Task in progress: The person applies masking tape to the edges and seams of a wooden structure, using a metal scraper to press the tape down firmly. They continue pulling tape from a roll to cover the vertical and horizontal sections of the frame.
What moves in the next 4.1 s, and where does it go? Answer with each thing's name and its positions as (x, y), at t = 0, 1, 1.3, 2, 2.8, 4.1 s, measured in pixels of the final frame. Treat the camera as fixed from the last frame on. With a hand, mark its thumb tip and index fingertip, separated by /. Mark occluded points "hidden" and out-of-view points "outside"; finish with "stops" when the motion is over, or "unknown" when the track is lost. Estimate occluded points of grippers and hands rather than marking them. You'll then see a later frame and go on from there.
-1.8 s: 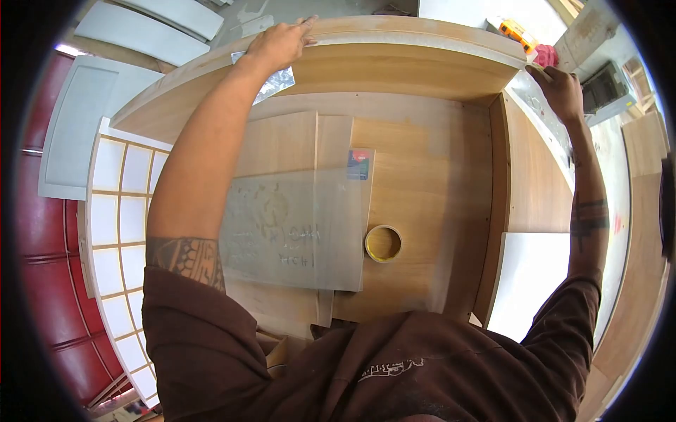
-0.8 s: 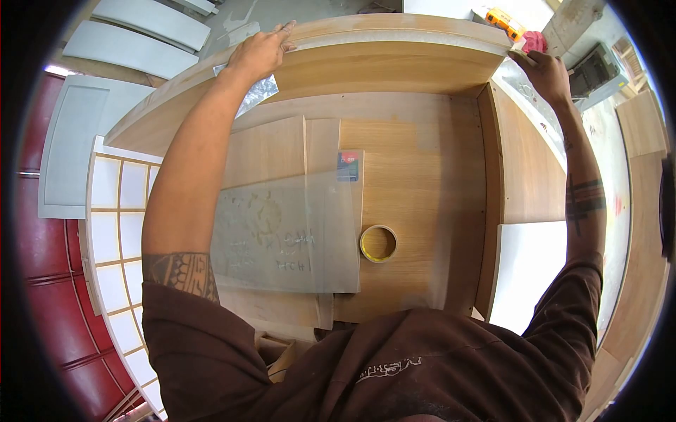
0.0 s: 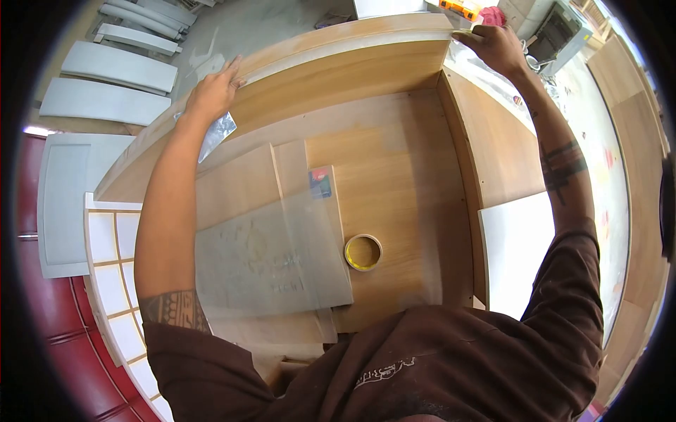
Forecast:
metal scraper: (217, 132) (290, 91) (328, 72) (328, 74) (329, 73) (399, 147)
left hand: (240, 75)/(240, 53) (355, 47)/(314, 33) (383, 35)/(366, 20) (377, 35)/(362, 20) (380, 34)/(362, 24) (445, 79)/(394, 98)

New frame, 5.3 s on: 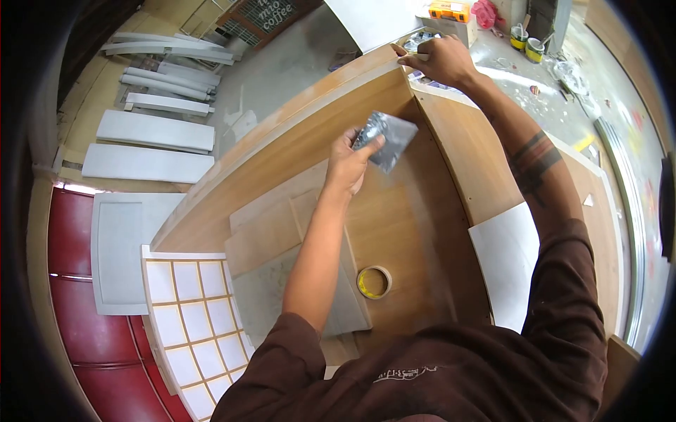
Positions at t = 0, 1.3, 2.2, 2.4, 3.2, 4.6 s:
metal scraper: (387, 139) (389, 78) (388, 69) (394, 80) (398, 82) (401, 82)
left hand: (385, 137)/(381, 126) (396, 89)/(382, 81) (398, 77)/(386, 73) (402, 87)/(392, 84) (408, 89)/(398, 90) (408, 89)/(402, 89)

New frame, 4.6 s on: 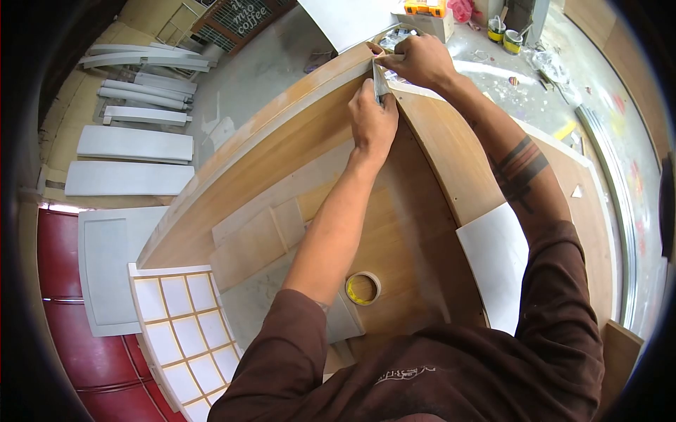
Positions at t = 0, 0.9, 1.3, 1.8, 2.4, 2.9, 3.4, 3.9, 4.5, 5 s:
metal scraper: (378, 82) (384, 91) (381, 104) (348, 151) (394, 97) (385, 84) (386, 83) (383, 84) (382, 83) (386, 90)
roll of masking tape: hidden (494, 77) (489, 117) (478, 131) (461, 153) stops
left hand: (386, 89)/(380, 89) (392, 97)/(383, 100) (388, 113)/(378, 114) (351, 153)/(346, 162) (418, 104)/(392, 91) (410, 89)/(392, 84) (409, 88)/(393, 82) (405, 88)/(393, 84) (402, 91)/(391, 85) (407, 96)/(396, 92)
right hand: (381, 61)/(399, 58) (468, 54)/(489, 68) (456, 81)/(479, 96) (452, 163)/(465, 162) (401, 123)/(394, 105) (392, 113)/(385, 91) (391, 110)/(383, 87) (391, 105)/(381, 86) (393, 103)/(381, 86) (399, 107)/(388, 98)

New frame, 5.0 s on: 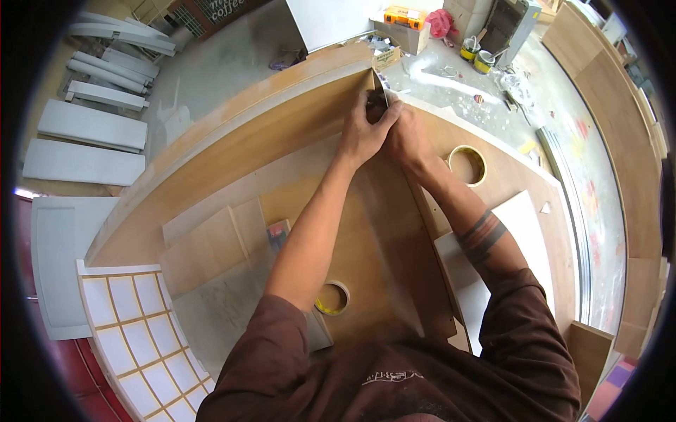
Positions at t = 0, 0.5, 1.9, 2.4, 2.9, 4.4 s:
metal scraper: (378, 93) (377, 92) (364, 232) (375, 256) (374, 258) (322, 344)
roll of masking tape: (466, 166) (466, 166) (466, 166) (466, 166) (466, 166) (452, 188)
left hand: (403, 103)/(388, 97) (400, 103)/(383, 104) (378, 258)/(364, 235) (387, 288)/(374, 266) (384, 289)/(373, 267) (341, 371)/(320, 332)
right hand: (387, 112)/(376, 101) (385, 122)/(380, 106) (372, 60)/(378, 59) (377, 56)/(379, 57) (387, 71)/(393, 67) (453, 156)/(465, 148)

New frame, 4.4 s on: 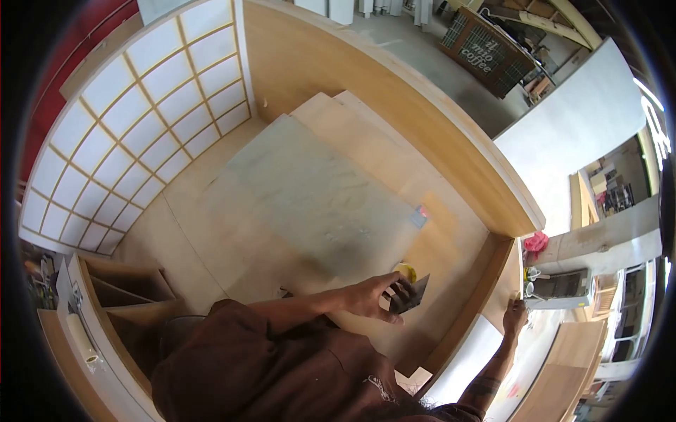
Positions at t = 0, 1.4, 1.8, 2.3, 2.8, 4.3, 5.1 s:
metal scraper: (410, 294) (272, 248) (296, 249) (311, 251) (285, 231) (150, 87) (166, 52)
roll of masking tape: (517, 301) (512, 183) (548, 245) (526, 193) (522, 203) (282, 7) outside
left hand: (399, 322)/(410, 287) (274, 275)/(272, 233) (297, 279)/(296, 234) (311, 281)/(310, 235) (284, 267)/(286, 220) (144, 96)/(154, 84) (163, 55)/(171, 50)
right hand: (510, 296)/(513, 299) (490, 166)/(483, 173) (546, 223)/(543, 226) (503, 170)/(509, 180) (525, 182)/(527, 195) (319, 14)/(334, 22) (252, 2)/outside

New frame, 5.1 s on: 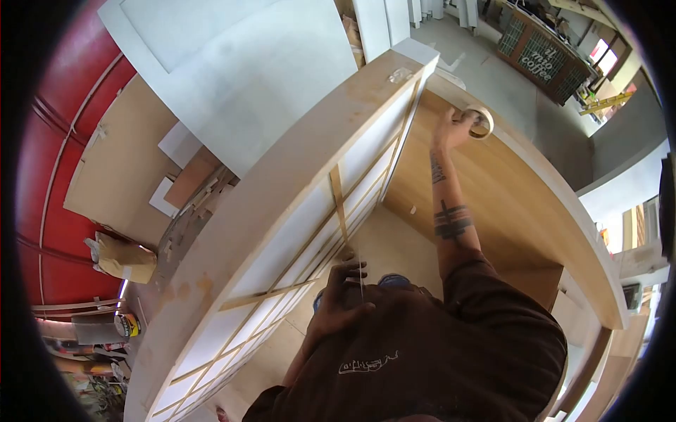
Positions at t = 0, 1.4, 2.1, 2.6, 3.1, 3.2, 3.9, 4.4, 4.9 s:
metal scraper: (361, 283) (410, 264) (427, 304) (427, 304) (414, 308) (409, 309) (394, 274) (413, 263) (398, 220)
roll of masking tape: (477, 122) (424, 236) (446, 229) (441, 247) (413, 254) (407, 255) (398, 238) (412, 226) (398, 191)
left hand: (374, 307)/(358, 265) (426, 283)/(406, 246) (432, 258)/(431, 255) (434, 266)/(430, 260) (410, 274)/(409, 265) (395, 274)/(401, 266) (403, 240)/(400, 234) (411, 235)/(406, 233) (400, 199)/(395, 200)
right hand: (453, 106)/(477, 108) (419, 237)/(417, 241) (450, 244)/(444, 240) (444, 262)/(440, 252) (428, 249)/(426, 239) (421, 246)/(419, 239) (417, 197)/(419, 198) (427, 196)/(427, 193) (416, 162)/(416, 159)

